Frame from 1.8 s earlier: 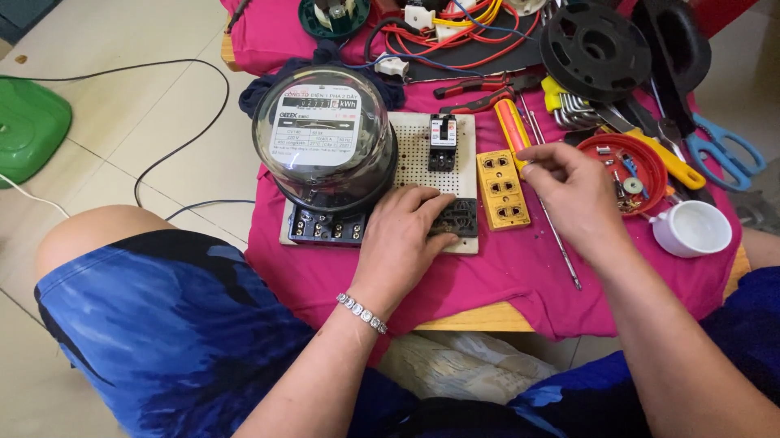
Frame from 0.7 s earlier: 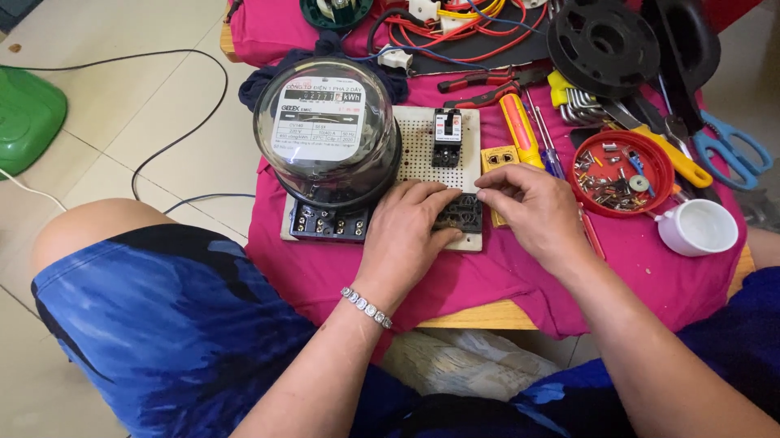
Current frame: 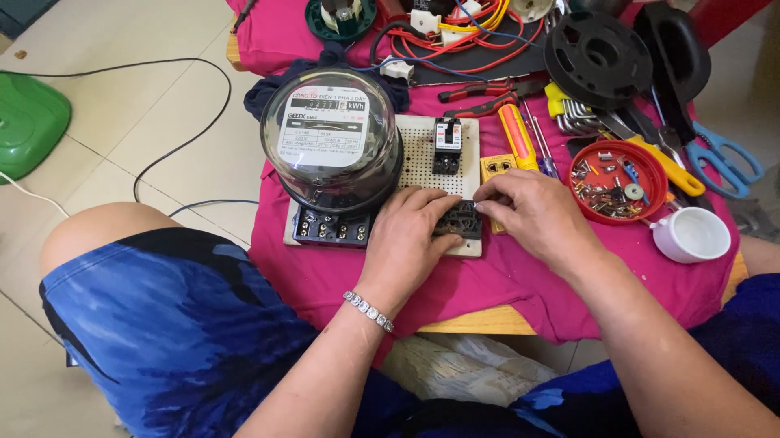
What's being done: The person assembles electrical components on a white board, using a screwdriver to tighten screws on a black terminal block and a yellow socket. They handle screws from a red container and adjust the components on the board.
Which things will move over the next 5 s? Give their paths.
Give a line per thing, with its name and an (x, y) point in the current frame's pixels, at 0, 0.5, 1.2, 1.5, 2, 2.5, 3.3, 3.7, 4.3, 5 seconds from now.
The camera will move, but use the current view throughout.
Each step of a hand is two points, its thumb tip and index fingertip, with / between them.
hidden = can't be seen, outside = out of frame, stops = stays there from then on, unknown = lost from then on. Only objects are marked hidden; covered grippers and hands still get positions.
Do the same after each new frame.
yellow and red screwdriver: (528, 162) (528, 162) (528, 162) (528, 162) (528, 162) (528, 162) (528, 162) (531, 171) (547, 149) (613, 87)
right hand: (485, 211)/(480, 202) (490, 206)/(476, 194) (491, 211)/(480, 195) (483, 210)/(478, 201) (485, 208)/(479, 200) (485, 209)/(480, 202) (484, 208)/(474, 203) (528, 191)/(547, 180) (553, 167)/(552, 149) (585, 109)/(610, 54)

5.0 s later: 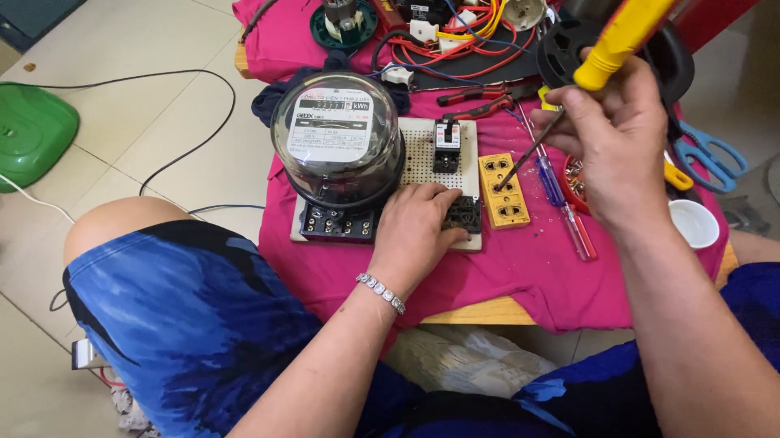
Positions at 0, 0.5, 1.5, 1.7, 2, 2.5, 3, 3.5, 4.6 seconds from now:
yellow and red screwdriver: (595, 73) (552, 82) (536, 84) (529, 92) (522, 102) (529, 99) (517, 101) (549, 101) (533, 108)
left hand: (460, 235)/(455, 193) (458, 235)/(454, 193) (458, 237)/(454, 196) (458, 237)/(454, 196) (458, 238)/(454, 197) (457, 238)/(453, 197) (456, 240)/(454, 198) (458, 238)/(454, 197) (492, 210)/(487, 194)
right hand: (572, 99)/(593, 50) (535, 110)/(547, 64) (514, 119)/(525, 68) (509, 123)/(524, 76) (498, 128)/(531, 80) (499, 126)/(525, 70) (495, 146)/(518, 82) (509, 140)/(525, 121) (501, 168)/(494, 153)

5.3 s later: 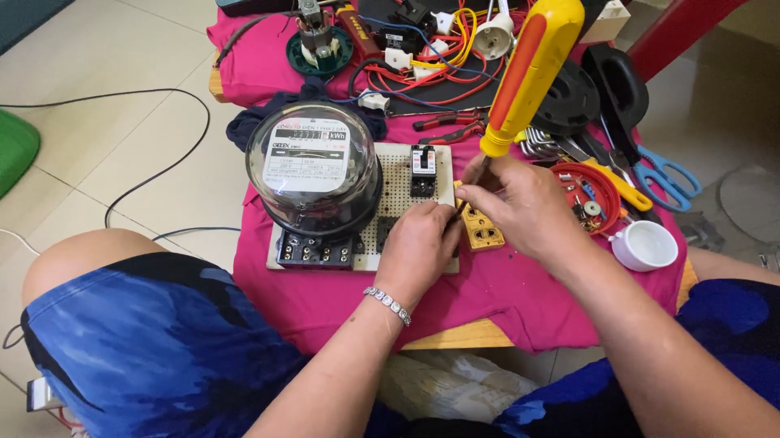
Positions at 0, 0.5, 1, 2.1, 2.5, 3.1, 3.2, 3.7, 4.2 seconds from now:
yellow and red screwdriver: (496, 142) (508, 132) (500, 151) (485, 146) (523, 135) (505, 142) (498, 148) (499, 143) (498, 149)
right hand: (465, 196)/(467, 187) (464, 193)/(472, 196) (470, 208)/(465, 197) (458, 215)/(450, 197) (458, 205)/(466, 203) (453, 212)/(462, 210) (456, 210)/(461, 205) stops

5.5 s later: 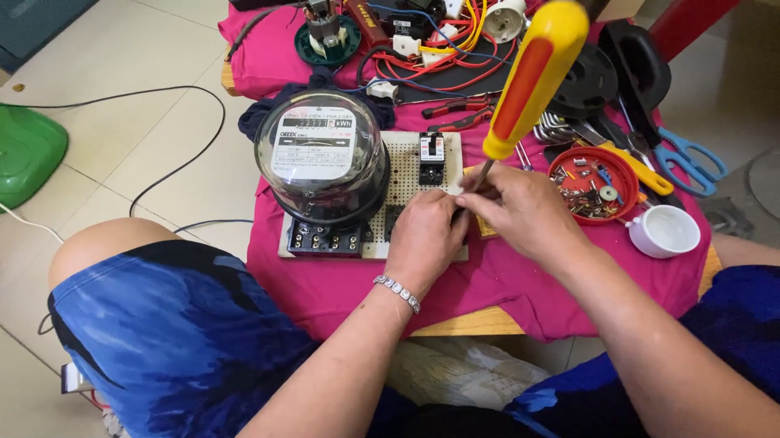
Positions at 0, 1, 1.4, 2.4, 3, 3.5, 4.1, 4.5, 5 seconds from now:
yellow and red screwdriver: (498, 145) (574, 95) (532, 135) (516, 157) stops
left hand: (464, 214)/(459, 211) (460, 255)/(437, 196) (449, 248)/(437, 206) (403, 257)/(385, 218) (412, 278)/(377, 234) stops
right hand: (465, 205)/(467, 191) (550, 179)/(555, 191) (529, 201)/(545, 215) (526, 222)/(542, 227) (515, 235)/(533, 241) (598, 198)/(603, 196) (579, 184)/(568, 174) (585, 184)/(570, 176) (564, 181)/(574, 175)

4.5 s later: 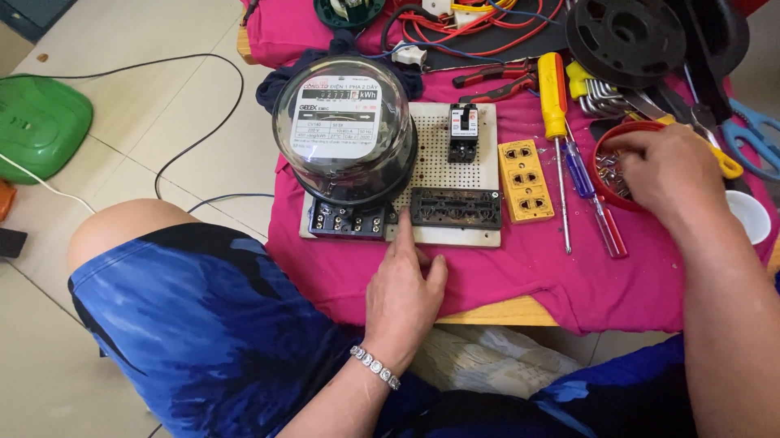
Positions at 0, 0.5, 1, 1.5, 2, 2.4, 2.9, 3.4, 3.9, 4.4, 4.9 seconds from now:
right hand: (634, 158)/(615, 149) (608, 154)/(620, 148) (643, 143)/(650, 142) (679, 158)/(684, 151) (684, 165)/(684, 156) (681, 165)/(684, 160) (665, 156)/(673, 154) (626, 159)/(642, 147) (623, 155)/(638, 149) (678, 137)/(678, 139) (645, 151)/(663, 158)

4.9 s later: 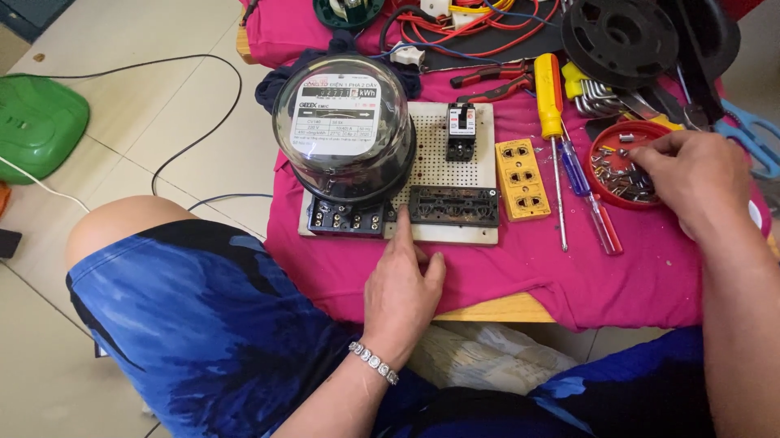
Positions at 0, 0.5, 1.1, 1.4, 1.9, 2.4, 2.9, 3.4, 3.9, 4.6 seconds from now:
right hand: (640, 152)/(658, 159) (654, 146)/(664, 148) (648, 147)/(659, 150) (649, 147)/(663, 154) (684, 152)/(676, 142) (671, 159)/(646, 154) (660, 159)/(661, 149) (680, 154)/(685, 150) (637, 186)/(645, 175) (638, 175)/(645, 168)

